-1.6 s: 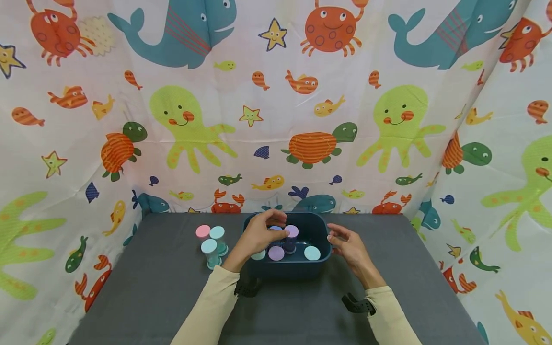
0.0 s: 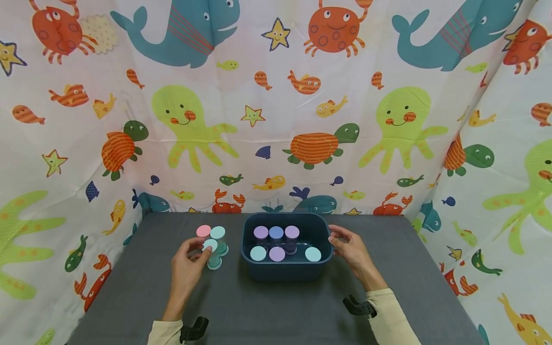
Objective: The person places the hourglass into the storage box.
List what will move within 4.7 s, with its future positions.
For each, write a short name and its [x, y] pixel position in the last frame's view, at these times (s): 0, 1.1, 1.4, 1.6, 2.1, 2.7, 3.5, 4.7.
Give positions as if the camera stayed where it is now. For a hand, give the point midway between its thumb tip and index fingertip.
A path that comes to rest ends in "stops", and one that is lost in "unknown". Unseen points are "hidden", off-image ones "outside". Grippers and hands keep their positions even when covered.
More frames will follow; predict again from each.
teal hourglass: [212, 254] [212, 254] [212, 254] [212, 255] [210, 254] [212, 245] [238, 226] [292, 223]
left hand: [211, 241] [214, 245] [214, 244] [215, 245] [213, 243] [215, 233] [243, 214] [297, 213]

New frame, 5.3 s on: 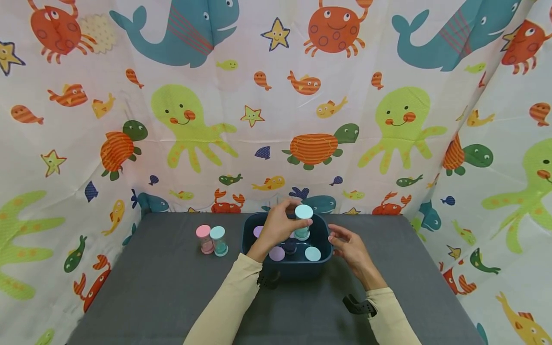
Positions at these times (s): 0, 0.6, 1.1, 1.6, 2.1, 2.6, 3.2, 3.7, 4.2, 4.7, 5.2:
teal hourglass: [303, 222] [309, 225] [308, 227] [307, 230] [307, 233] [304, 236] stops
left hand: [308, 213] [316, 217] [314, 219] [313, 222] [312, 227] [310, 229] [312, 230] [310, 231] [305, 224] [292, 217] [275, 216]

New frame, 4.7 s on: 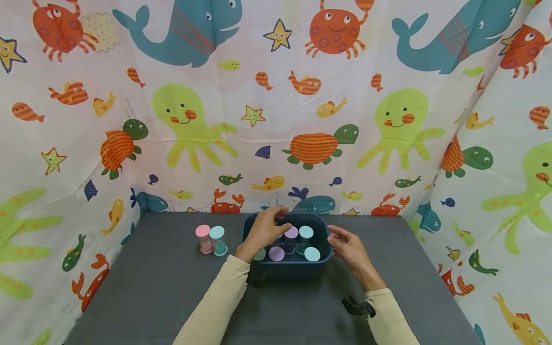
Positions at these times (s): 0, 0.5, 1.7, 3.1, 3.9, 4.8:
pink hourglass: [204, 240] [204, 240] [204, 240] [205, 239] [194, 241] [214, 230]
left hand: [292, 217] [275, 216] [213, 224] [208, 230] [197, 230] [215, 218]

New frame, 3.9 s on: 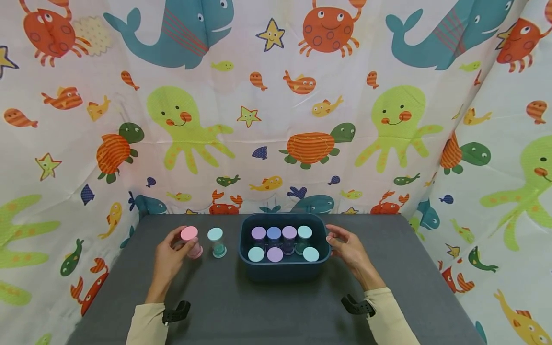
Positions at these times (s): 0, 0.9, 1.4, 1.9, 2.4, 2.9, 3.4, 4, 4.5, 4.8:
pink hourglass: [192, 242] [211, 231] [237, 227] [268, 228] [288, 234] [294, 241] [296, 248] [293, 251] [293, 255] [293, 256]
left hand: [194, 232] [211, 220] [239, 216] [270, 217] [290, 224] [299, 235] [301, 244] [297, 251] [296, 254] [295, 255]

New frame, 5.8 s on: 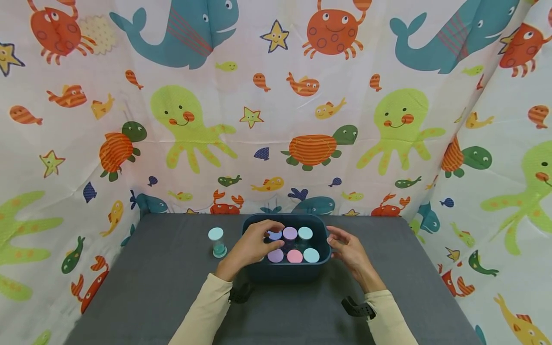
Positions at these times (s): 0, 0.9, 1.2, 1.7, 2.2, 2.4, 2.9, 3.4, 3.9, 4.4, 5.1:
teal hourglass: [217, 242] [217, 242] [217, 242] [217, 242] [217, 242] [217, 242] [218, 242] [218, 243] [218, 240] [219, 235] [227, 223]
left hand: [285, 235] [241, 218] [226, 218] [219, 223] [220, 228] [220, 230] [221, 232] [222, 233] [221, 230] [221, 223] [229, 211]

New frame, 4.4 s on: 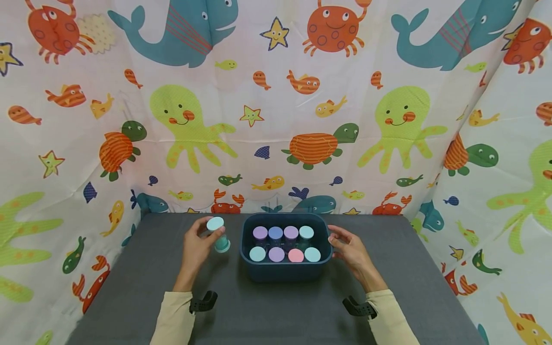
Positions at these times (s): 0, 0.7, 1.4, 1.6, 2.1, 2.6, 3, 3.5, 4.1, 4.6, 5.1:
teal hourglass: [219, 235] [227, 223] [256, 227] [264, 228] [277, 229] [286, 230] [287, 231] [286, 230] [287, 237] [289, 242] [288, 245]
left hand: [222, 222] [229, 211] [260, 215] [268, 218] [282, 217] [290, 217] [292, 219] [291, 218] [293, 230] [293, 238] [292, 244]

